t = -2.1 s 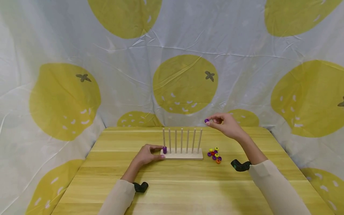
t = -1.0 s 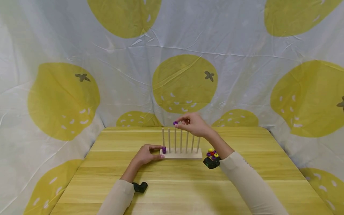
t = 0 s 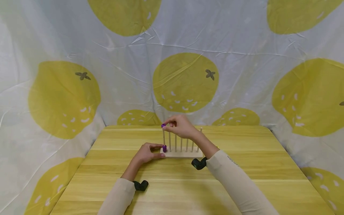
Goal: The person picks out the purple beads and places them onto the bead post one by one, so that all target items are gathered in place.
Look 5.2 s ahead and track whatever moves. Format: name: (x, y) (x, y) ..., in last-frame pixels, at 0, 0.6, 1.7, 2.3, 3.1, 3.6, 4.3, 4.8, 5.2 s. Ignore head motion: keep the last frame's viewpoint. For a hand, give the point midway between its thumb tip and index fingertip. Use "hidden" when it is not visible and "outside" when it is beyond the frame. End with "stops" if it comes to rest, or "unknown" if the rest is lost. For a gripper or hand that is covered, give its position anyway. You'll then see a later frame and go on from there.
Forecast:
purple bead: (163, 125) (165, 145) stops
right hand: (159, 128) (160, 129) (179, 125) (203, 132) (217, 148) (219, 153) (218, 158) stops

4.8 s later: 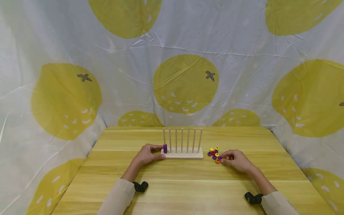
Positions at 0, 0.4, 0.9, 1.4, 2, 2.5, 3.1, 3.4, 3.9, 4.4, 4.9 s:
purple bead: (220, 158) (221, 158) (219, 148) (213, 135) (193, 123) (178, 123) (165, 126) (164, 127) (163, 130) (165, 143) (165, 143)
right hand: (217, 160) (218, 160) (217, 151) (211, 138) (191, 125) (175, 125) (163, 127) (161, 128) (160, 129) (162, 129) (167, 127)

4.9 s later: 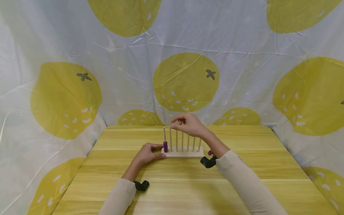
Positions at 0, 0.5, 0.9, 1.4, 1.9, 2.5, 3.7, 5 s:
right hand: (167, 126) (182, 126) (196, 128) (210, 138) (214, 145) (216, 151) stops

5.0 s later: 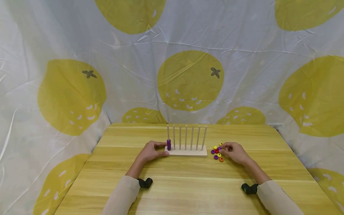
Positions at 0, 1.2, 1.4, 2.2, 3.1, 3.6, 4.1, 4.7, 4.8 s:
purple bead: (219, 149) (219, 137) (218, 133) (200, 123) (174, 122) (169, 123) (168, 125) (169, 138) (169, 138)
right hand: (217, 150) (216, 139) (216, 135) (198, 125) (171, 124) (165, 126) stops

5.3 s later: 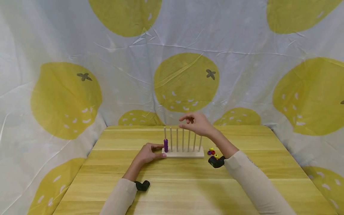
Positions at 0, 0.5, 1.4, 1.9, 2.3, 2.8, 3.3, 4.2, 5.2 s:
purple bead: (213, 158) (213, 158) (213, 158) (213, 158) (213, 158) (213, 158) (213, 158) (213, 155) (213, 135)
right hand: (176, 125) (194, 123) (211, 140) (211, 151) (210, 157) (210, 158) (209, 160) (209, 158) (209, 137)

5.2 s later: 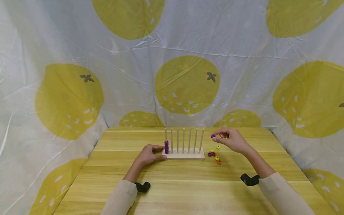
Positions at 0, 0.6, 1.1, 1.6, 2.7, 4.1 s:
purple bead: (213, 136) (201, 127) (189, 124) (178, 124) (165, 128) (166, 139)
right hand: (209, 138) (198, 129) (185, 126) (174, 126) (160, 129) (167, 129)

